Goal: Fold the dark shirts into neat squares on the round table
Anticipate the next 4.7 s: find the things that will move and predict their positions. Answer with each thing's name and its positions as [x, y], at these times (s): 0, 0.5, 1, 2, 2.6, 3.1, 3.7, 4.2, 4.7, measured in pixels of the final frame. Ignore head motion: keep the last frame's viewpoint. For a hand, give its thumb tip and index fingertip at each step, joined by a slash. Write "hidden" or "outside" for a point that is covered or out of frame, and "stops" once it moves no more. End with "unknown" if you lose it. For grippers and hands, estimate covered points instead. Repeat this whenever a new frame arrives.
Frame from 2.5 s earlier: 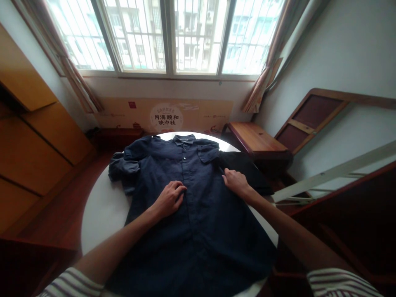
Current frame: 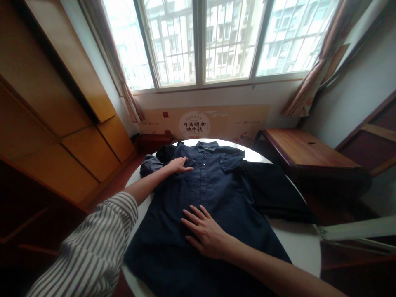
navy short-sleeved button shirt: [204, 206] [202, 206] [204, 206] [213, 212] [214, 212] [210, 210] [208, 205] stops
left hand: [190, 168]/[188, 161] [178, 146]/[175, 144] [197, 157]/[199, 156] [239, 162]/[235, 160] [237, 153]/[239, 154] [224, 167]/[224, 162] [226, 167]/[224, 161] unknown
right hand: [188, 241]/[180, 221] [186, 250]/[176, 227] [182, 272]/[173, 237] [246, 180]/[245, 177] [250, 178]/[252, 177] [251, 162]/[251, 164] [232, 149]/[237, 150] [229, 148]/[229, 147] unknown

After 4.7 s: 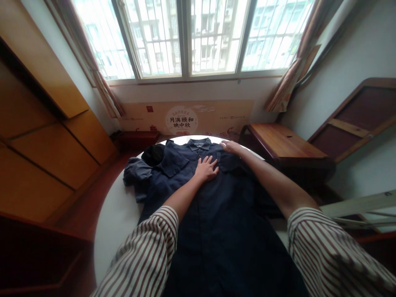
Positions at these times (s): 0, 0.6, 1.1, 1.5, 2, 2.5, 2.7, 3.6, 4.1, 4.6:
navy short-sleeved button shirt: [202, 208] [203, 212] [204, 212] [203, 211] [203, 211] [204, 210] [204, 210] [201, 214] [201, 214] [202, 220]
left hand: [219, 167]/[217, 160] [219, 168]/[217, 159] [219, 167]/[217, 159] [219, 167]/[217, 159] [219, 167]/[217, 159] [219, 167]/[217, 160] [219, 167]/[217, 157] [198, 189]/[205, 184] outside/[149, 277] [96, 292]/[124, 280]

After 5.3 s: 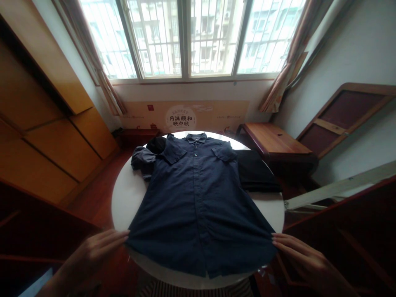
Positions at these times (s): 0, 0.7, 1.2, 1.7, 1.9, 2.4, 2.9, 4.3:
navy short-sleeved button shirt: [196, 196] [195, 196] [195, 192] [195, 190] [195, 190] [218, 194] [225, 196] [225, 192]
left hand: [113, 245]/[129, 240] [149, 162]/[146, 168] [169, 139]/[167, 136] [172, 141]/[171, 138] [174, 137]/[172, 131] [209, 128]/[210, 127] [227, 134]/[227, 133] [201, 141]/[197, 142]
right hand: [291, 252]/[272, 245] [156, 231]/[161, 229] [123, 269]/[129, 257] [127, 246]/[132, 242] [144, 237]/[147, 235] [262, 238]/[257, 242] [276, 242]/[270, 238] [198, 231]/[206, 227]

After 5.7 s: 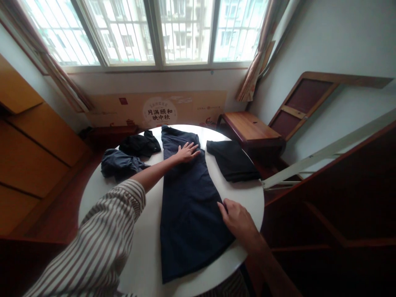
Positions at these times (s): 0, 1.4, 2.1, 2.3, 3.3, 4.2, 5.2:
left hand: [200, 152]/[198, 146] [187, 151]/[186, 145] [173, 277]/[178, 254] [171, 275]/[180, 266] [170, 157]/[172, 154] [171, 155]/[173, 151] [150, 208]/[165, 204]
right hand: [221, 203]/[223, 212] [178, 275]/[166, 251] [221, 213]/[216, 204] [224, 212]/[218, 207] [220, 217]/[210, 210] [168, 210]/[159, 194] [214, 205]/[211, 192]

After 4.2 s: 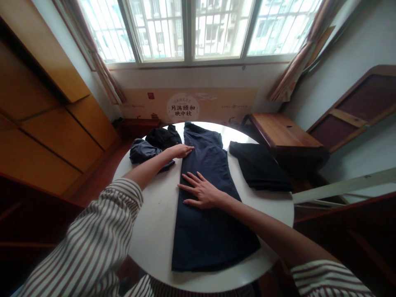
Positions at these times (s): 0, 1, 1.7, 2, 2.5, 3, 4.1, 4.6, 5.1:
navy short-sleeved button shirt: [207, 185] [206, 189] [206, 189] [206, 189] [206, 189] [206, 188] [209, 196] [205, 165] [206, 163]
left hand: [191, 151]/[194, 148] [169, 199]/[183, 198] [177, 213]/[188, 214] [178, 214]/[189, 214] [178, 226]/[190, 220] [189, 216]/[200, 213] [171, 220]/[172, 227] [188, 137]/[186, 142] [186, 140]/[185, 141]
right hand: [185, 204]/[178, 187] [233, 209]/[230, 195] [231, 203]/[230, 190] [230, 200]/[225, 191] [250, 220]/[228, 210] [259, 253]/[234, 229] [273, 243]/[259, 231] [222, 145]/[220, 144] [220, 143]/[220, 141]

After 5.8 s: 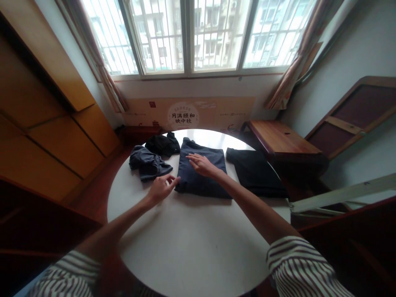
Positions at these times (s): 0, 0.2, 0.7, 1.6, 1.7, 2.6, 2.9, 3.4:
left hand: [179, 178]/[177, 181] [184, 190]/[179, 186] [186, 183]/[183, 181] [181, 187]/[177, 193] [179, 188]/[176, 194] [190, 197]/[189, 185] [197, 175]/[198, 175] [190, 157]/[187, 150]
right hand: [190, 161]/[185, 156] [182, 159]/[181, 153] stops

